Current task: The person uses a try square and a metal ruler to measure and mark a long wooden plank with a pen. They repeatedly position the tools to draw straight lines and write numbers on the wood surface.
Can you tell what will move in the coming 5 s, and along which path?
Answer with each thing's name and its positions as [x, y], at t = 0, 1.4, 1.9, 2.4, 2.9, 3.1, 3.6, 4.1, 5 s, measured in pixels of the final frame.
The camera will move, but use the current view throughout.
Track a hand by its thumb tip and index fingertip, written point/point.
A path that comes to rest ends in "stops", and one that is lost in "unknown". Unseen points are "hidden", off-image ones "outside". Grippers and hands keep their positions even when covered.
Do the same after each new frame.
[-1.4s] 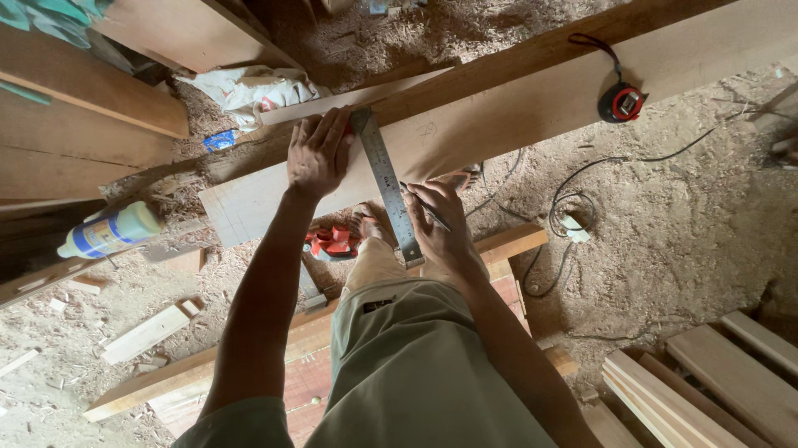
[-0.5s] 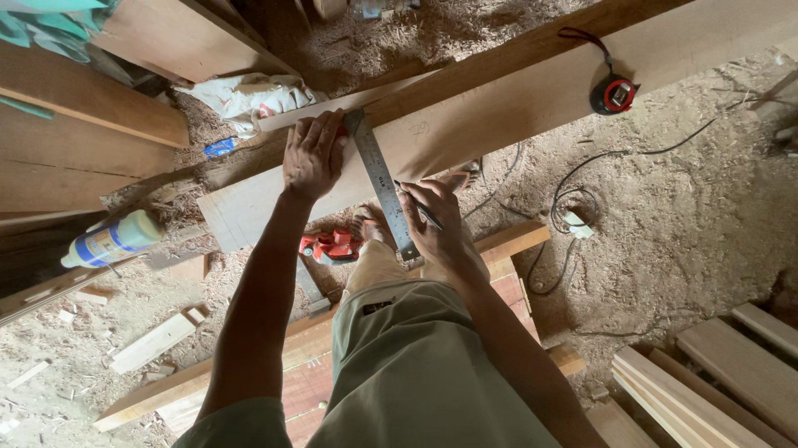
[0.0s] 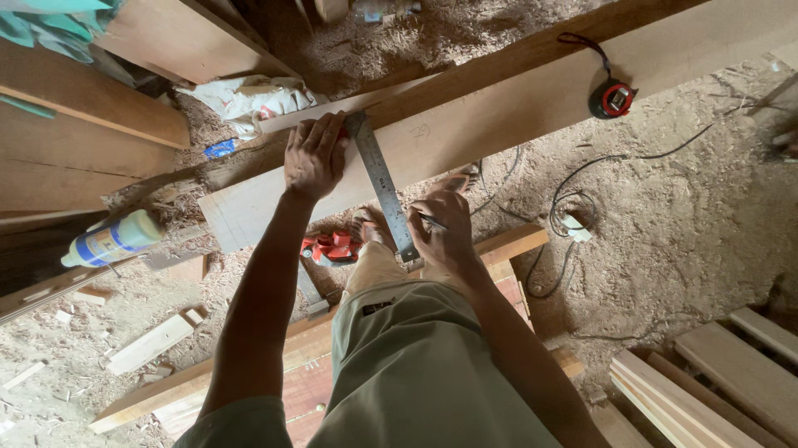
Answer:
metal try square with orange handle: [379, 174] [407, 165] [408, 164] [409, 164] [407, 164] [409, 164] [410, 162] stops
black pen: [429, 220] [459, 199] [448, 197] [449, 193] [467, 207] [472, 206] [468, 203] [456, 201] [450, 193]
left hand: [340, 137]/[338, 112] [377, 123]/[369, 101] [379, 123]/[372, 100] [380, 122]/[373, 100] [379, 124]/[368, 101] stops
right hand: [411, 211]/[414, 204] [438, 187]/[442, 179] [429, 187]/[433, 178] [434, 185]/[439, 177] [449, 198]/[451, 190] [453, 195]/[455, 188] [448, 193]/[450, 185] [438, 189]/[442, 182] [431, 181]/[436, 169]

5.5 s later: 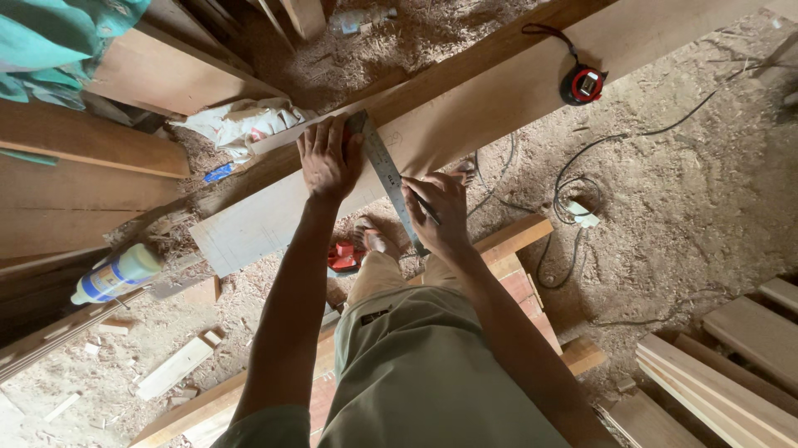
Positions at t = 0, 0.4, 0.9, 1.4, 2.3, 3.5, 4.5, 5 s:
metal try square with orange handle: [385, 172] [359, 189] [363, 183] [364, 183] [360, 186] [613, 54] [436, 139] [434, 141]
black pen: [421, 203] [445, 208] [425, 208] [408, 214] [412, 207] hidden [536, 209] [521, 192]
left hand: [356, 134]/[342, 116] [327, 141]/[318, 135] [322, 154]/[313, 126] [326, 154]/[318, 127] [331, 169]/[319, 146] [454, 208]/[434, 187] [409, 99]/[386, 74] [404, 98]/[387, 80]
right hand: [405, 193]/[407, 179] [426, 195]/[431, 182] [403, 200]/[408, 185] [389, 204]/[392, 190] [392, 204]/[393, 182] [596, 107]/[602, 111] [526, 201]/[517, 187] [501, 183]/[497, 173]

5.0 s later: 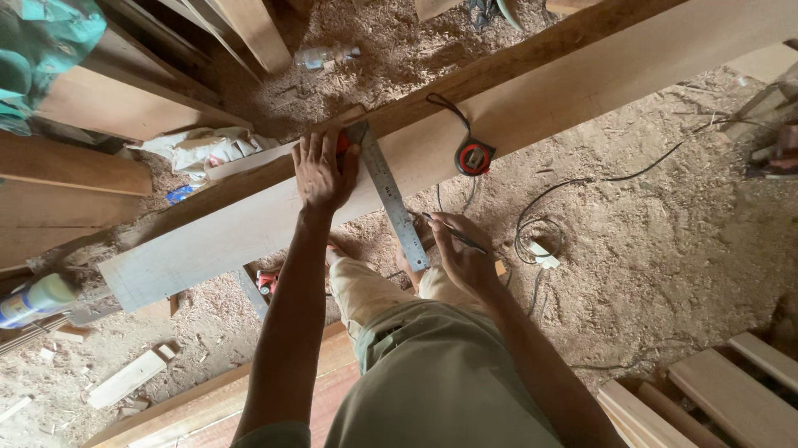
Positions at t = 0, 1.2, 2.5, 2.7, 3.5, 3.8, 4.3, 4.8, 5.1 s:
black pen: [458, 235] [424, 223] [435, 216] [432, 216] [437, 217] [437, 214] [431, 209] [434, 207] [450, 228]
left hand: [353, 145]/[338, 128] [355, 144]/[338, 124] [350, 145]/[343, 122] [350, 144]/[344, 121] [348, 143]/[339, 126] [351, 143]/[338, 123] [351, 142]/[340, 122] [355, 148]/[344, 126] [361, 163]/[344, 141]
right hand: [439, 227]/[436, 217] [411, 216]/[411, 202] [418, 211]/[421, 194] [416, 210]/[418, 193] [421, 210]/[422, 197] [420, 208]/[423, 193] [412, 202]/[415, 187] [417, 196]/[416, 187] [433, 223]/[445, 197]

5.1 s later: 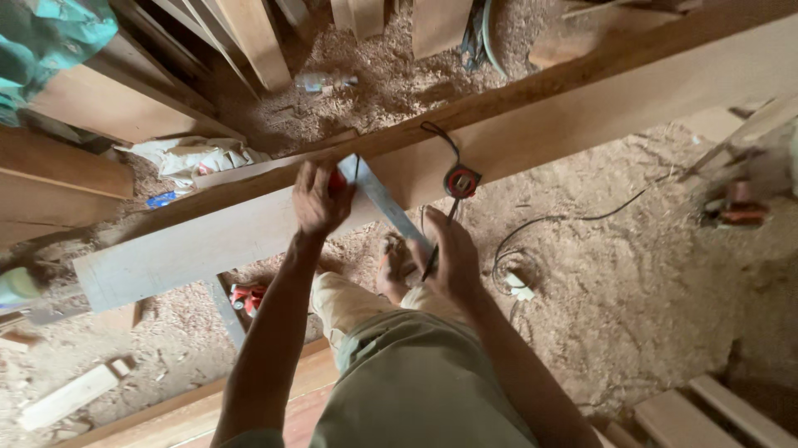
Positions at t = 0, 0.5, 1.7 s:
metal try square with orange handle: [380, 202] [572, 153] [413, 185]
black pen: [438, 244] [555, 259] [277, 283]
red and black tape measure: [461, 182] [449, 172] [192, 346]
left hand: [356, 180]/[341, 158] [467, 206]/[459, 169] [219, 333]/[231, 331]
right hand: [422, 239]/[435, 214] [550, 194]/[567, 191] [268, 309]/[272, 301]

